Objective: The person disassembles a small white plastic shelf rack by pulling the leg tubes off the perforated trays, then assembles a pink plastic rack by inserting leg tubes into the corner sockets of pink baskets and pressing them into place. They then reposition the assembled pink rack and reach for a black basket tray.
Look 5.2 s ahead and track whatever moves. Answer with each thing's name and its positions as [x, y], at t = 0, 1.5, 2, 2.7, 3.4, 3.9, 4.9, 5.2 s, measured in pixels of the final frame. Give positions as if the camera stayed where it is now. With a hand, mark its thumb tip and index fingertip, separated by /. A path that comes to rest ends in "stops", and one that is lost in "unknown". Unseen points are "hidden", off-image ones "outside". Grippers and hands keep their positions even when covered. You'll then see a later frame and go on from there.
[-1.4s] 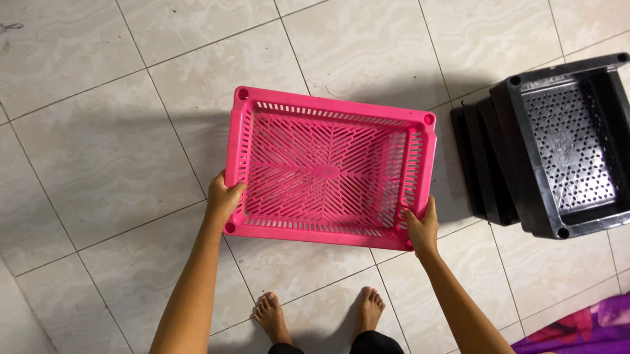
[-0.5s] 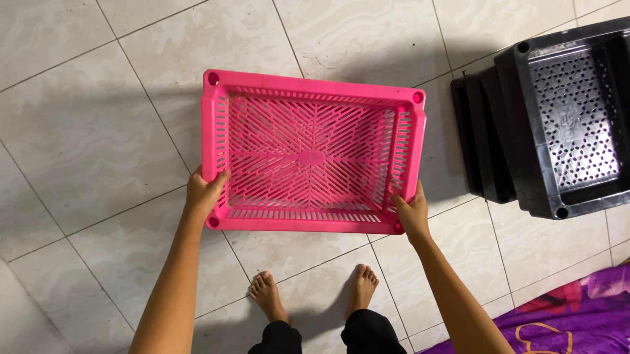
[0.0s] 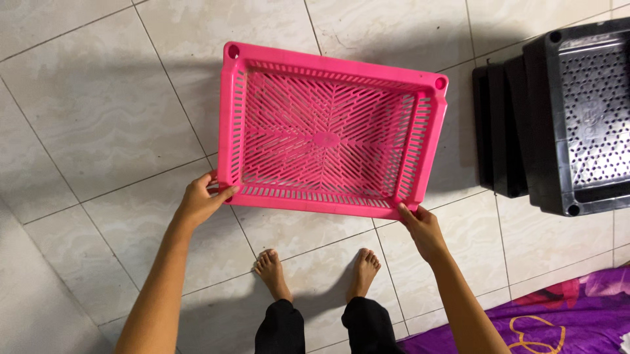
pink plastic basket rack: [325, 139] [314, 129] [329, 122] [387, 109] [406, 118] [393, 117] [395, 176] [391, 179]
left hand: [237, 188]/[228, 174] [215, 167]/[211, 163] [242, 173]/[238, 171] [315, 181]/[301, 160] [328, 184]/[326, 174] [303, 167]/[308, 164] [328, 164]/[312, 162] [329, 172]/[313, 164]
right hand: [403, 206]/[397, 207] [396, 203]/[391, 200] [426, 179]/[446, 166] [317, 134]/[326, 139] [335, 136]/[343, 141] [324, 132]/[330, 135] [297, 110]/[305, 120] [298, 115]/[303, 123]

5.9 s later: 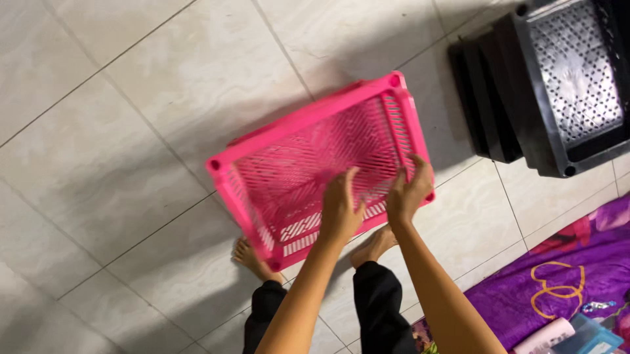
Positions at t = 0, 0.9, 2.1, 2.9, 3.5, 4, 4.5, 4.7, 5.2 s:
pink plastic basket rack: [320, 175] [258, 175] [243, 167] [246, 163] [267, 134] [252, 58] outside outside outside
left hand: [366, 195]/[354, 165] [327, 206]/[339, 181] [360, 195]/[326, 161] [312, 190]/[292, 153] [167, 146]/[144, 138] [165, 101]/[148, 99] [147, 66]/[133, 70] [144, 53]/[128, 57] [121, 19]/[111, 31]
right hand: [403, 167]/[410, 155] [380, 162]/[360, 167] [345, 133]/[338, 151] [373, 171]/[380, 164] [364, 158]/[373, 138] [367, 60]/[373, 47] outside outside outside

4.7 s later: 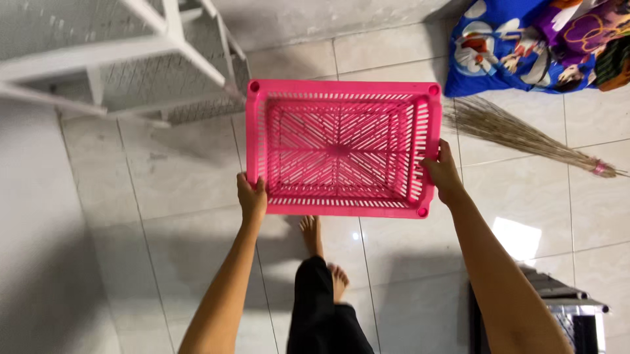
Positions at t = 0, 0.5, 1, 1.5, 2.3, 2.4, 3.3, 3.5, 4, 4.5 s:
pink plastic basket rack: [339, 149] [329, 107] [317, 98] [311, 95] [311, 63] stops
left hand: [263, 172]/[250, 168] [259, 145]/[248, 147] [268, 162]/[229, 160] [262, 164]/[230, 171] [336, 101]/[315, 67] [330, 99]/[312, 60] [315, 123]/[290, 78] [330, 156]/[302, 115] [339, 221]/[319, 189] [370, 274]/[368, 242]
right hand: [417, 160]/[425, 139] [403, 119]/[411, 88] [384, 125]/[413, 79] [387, 137]/[400, 113] [331, 105]/[356, 60] [329, 99]/[354, 53] [323, 128]/[356, 62] [333, 161]/[367, 101] [341, 221]/[369, 178] [368, 280]/[407, 257]

